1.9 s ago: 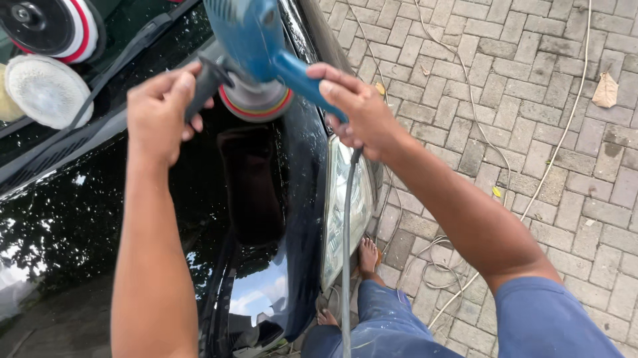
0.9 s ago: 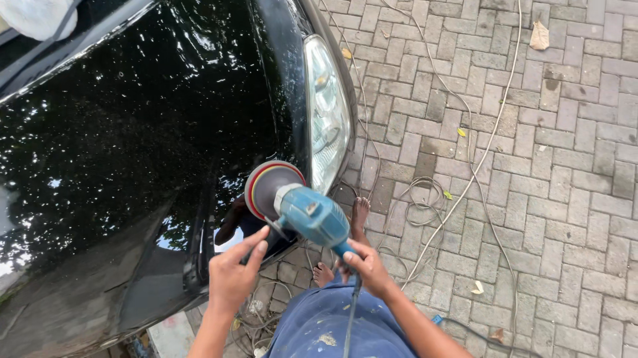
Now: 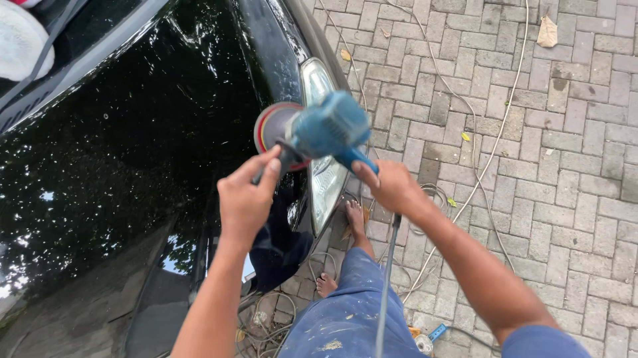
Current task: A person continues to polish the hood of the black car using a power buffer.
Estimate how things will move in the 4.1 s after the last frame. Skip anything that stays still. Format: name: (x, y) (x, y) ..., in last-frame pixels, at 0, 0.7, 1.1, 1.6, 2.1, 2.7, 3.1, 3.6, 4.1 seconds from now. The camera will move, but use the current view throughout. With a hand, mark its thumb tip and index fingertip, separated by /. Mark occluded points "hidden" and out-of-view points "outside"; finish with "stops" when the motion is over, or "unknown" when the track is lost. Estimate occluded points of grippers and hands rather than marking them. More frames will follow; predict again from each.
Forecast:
blue power buffer: (317, 134) outside outside outside (328, 127) (322, 263) (341, 134) outside outside
left hand: (275, 168)/(277, 155) outside outside outside (286, 161)/(289, 147) (294, 321)/(296, 304) (306, 171)/(304, 156) outside outside
right hand: (353, 171)/(370, 197) outside outside outside/(343, 32) (358, 165)/(374, 194) (350, 304)/(356, 302) (371, 171)/(383, 192) outside/(352, 19) outside

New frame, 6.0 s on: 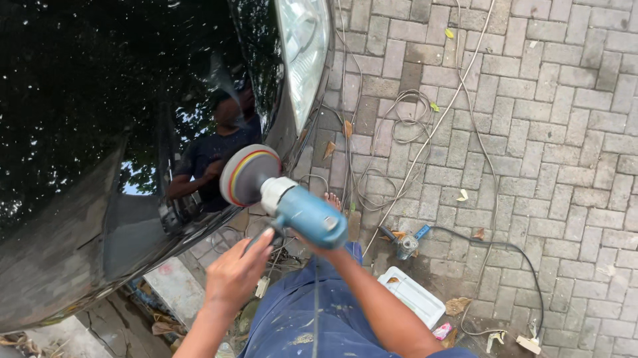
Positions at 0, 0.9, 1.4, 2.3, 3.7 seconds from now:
blue power buffer: (294, 204) (323, 190) (308, 117) (244, 180) (266, 226)
left hand: (269, 251)/(271, 238) (323, 222)/(323, 208) (271, 170)/(269, 149) (186, 231)/(192, 216) (225, 280)/(216, 268)
right hand: (293, 224)/(315, 197) (305, 220)/(306, 219) (314, 144)/(315, 118) (265, 205)/(268, 200) (269, 239)/(274, 235)

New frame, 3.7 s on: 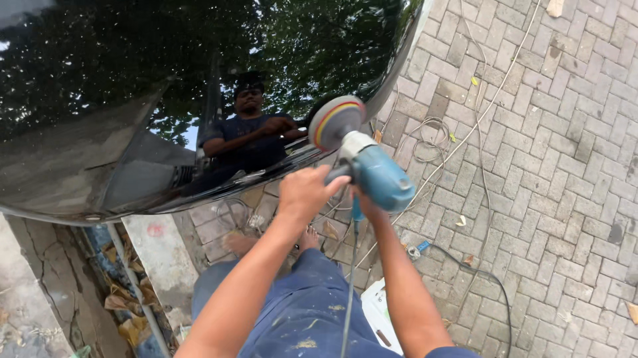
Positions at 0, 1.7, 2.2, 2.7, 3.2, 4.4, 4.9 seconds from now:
blue power buffer: (367, 164) (198, 205) (22, 208) outside outside outside outside
left hand: (347, 189)/(329, 183) (111, 255)/(129, 246) outside/(24, 263) outside outside outside outside
right hand: (348, 187)/(345, 189) (224, 236)/(227, 210) (48, 240)/(63, 226) outside outside outside/(35, 218) outside

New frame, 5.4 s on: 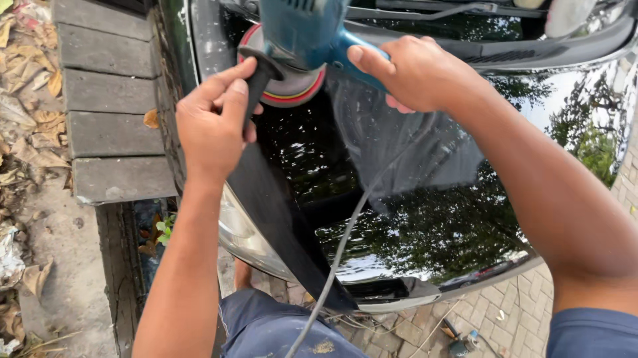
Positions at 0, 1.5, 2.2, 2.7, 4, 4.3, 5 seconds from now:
blue power buffer: (297, 42) (339, 135) (494, 96) (590, 99) outside (354, 7) (575, 89)
left hand: (240, 91)/(250, 66) (272, 184)/(277, 165) (432, 72)/(438, 67) (565, 55)/(556, 40) outside (267, 14)/(266, 26) (523, 56)/(506, 66)
right hand: (357, 64)/(390, 99) (376, 192)/(387, 211) (475, 190)/(474, 168) (609, 166)/(612, 148) (293, 20)/outside (409, 103)/(400, 74) (571, 169)/(565, 146)

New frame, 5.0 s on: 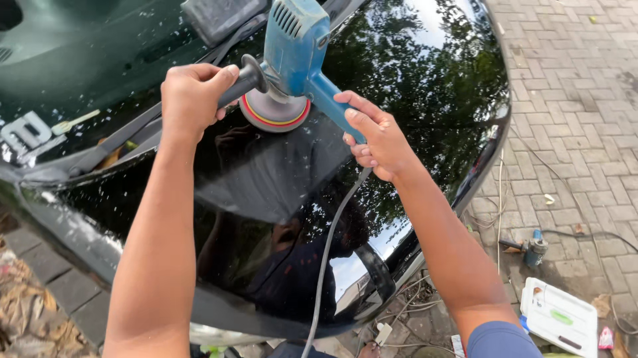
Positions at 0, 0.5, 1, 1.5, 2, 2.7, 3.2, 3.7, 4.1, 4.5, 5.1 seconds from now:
blue power buffer: (292, 64) (365, 17) (284, 98) (132, 220) (268, 137) (403, 113) (254, 185) (244, 234) (363, 159) (442, 147) (287, 246)
left hand: (233, 76)/(237, 87) (325, 10)/(307, 29) (233, 118)/(218, 127) (72, 263)/(73, 285) (210, 160)/(207, 186) (351, 104)/(329, 126) (193, 213)/(189, 233) (190, 270)/(197, 292) (306, 172)/(294, 195) (387, 144)/(367, 170) (235, 281)/(235, 303)
right hand: (349, 117)/(339, 100) (408, 67)/(402, 51) (339, 160)/(329, 142) (223, 270)/(203, 265) (331, 205)/(314, 192) (435, 173)/(427, 155) (320, 254)/(304, 240) (325, 291)/(308, 282) (412, 223)/(399, 204) (469, 216)/(459, 197) (360, 308)/(343, 294)

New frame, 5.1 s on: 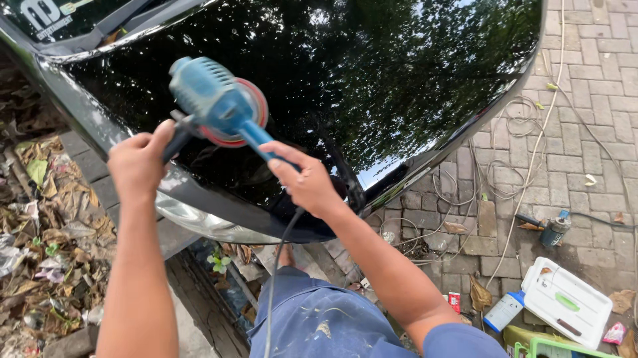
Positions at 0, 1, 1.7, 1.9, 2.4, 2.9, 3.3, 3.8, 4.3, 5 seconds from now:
blue power buffer: (217, 102) (411, 34) (84, 84) (92, 50) outside outside (386, 45) (191, 55) (396, 19) (265, 142)
left hand: (172, 129)/(175, 153) (362, 29)/(341, 42) (32, 122)/(41, 136) (41, 85)/(47, 106) outside outside (336, 30)/(316, 37) (135, 84)/(137, 107) (338, 25)/(322, 45) (218, 174)/(213, 188)
right hand: (275, 169)/(263, 155) (429, 113)/(429, 95) (140, 139)/(126, 129) (149, 109)/(136, 97) (301, 14)/outside (434, 69)/(439, 51) (388, 127)/(392, 108) (252, 121)/(238, 106) (424, 100)/(420, 79) (334, 202)/(327, 185)

